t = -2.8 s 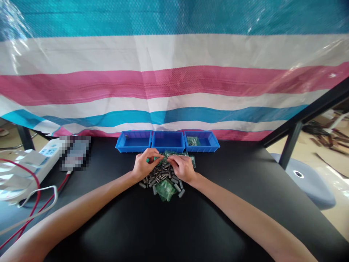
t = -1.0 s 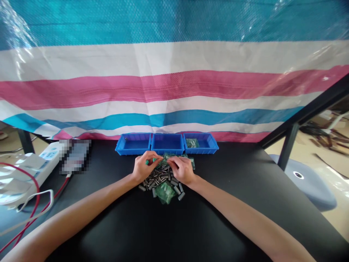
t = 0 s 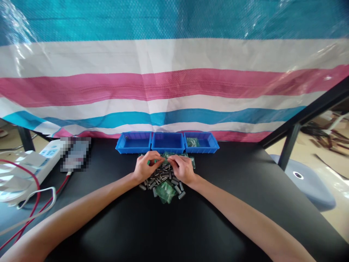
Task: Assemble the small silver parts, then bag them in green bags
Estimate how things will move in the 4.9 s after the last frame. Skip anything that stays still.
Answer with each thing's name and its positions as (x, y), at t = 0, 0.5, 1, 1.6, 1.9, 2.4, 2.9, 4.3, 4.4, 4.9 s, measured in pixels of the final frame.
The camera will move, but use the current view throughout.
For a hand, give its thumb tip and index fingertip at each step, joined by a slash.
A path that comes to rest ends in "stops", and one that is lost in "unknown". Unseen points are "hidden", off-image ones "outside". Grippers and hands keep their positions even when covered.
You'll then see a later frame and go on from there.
left hand: (162, 161)/(163, 159) (160, 158)/(157, 154) (160, 158)/(158, 155) stops

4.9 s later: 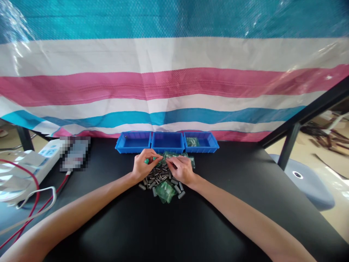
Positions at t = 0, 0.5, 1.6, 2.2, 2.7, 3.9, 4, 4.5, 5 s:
small silver part: (164, 159) (164, 159) (166, 158) (167, 157) (170, 138) hidden hidden hidden hidden
green plastic bag: (165, 191) (165, 191) (165, 191) (165, 191) (165, 191) (165, 185) stops
pile of silver parts: (160, 176) (160, 176) (160, 176) (160, 176) (160, 176) (166, 171) stops
left hand: (161, 158)/(160, 156) (161, 158)/(158, 155) (156, 159)/(156, 155) (155, 157)/(156, 154) (156, 157)/(155, 155) (163, 194)/(167, 162) (164, 191)/(167, 160) (164, 194)/(166, 159) (161, 156)/(164, 154)
right hand: (167, 161)/(166, 163) (168, 161)/(166, 162) (168, 160)/(167, 161) (170, 159)/(167, 159) (174, 139)/(171, 136) (173, 184)/(171, 161) (173, 181)/(172, 159) (174, 189)/(171, 160) (180, 156)/(186, 158)

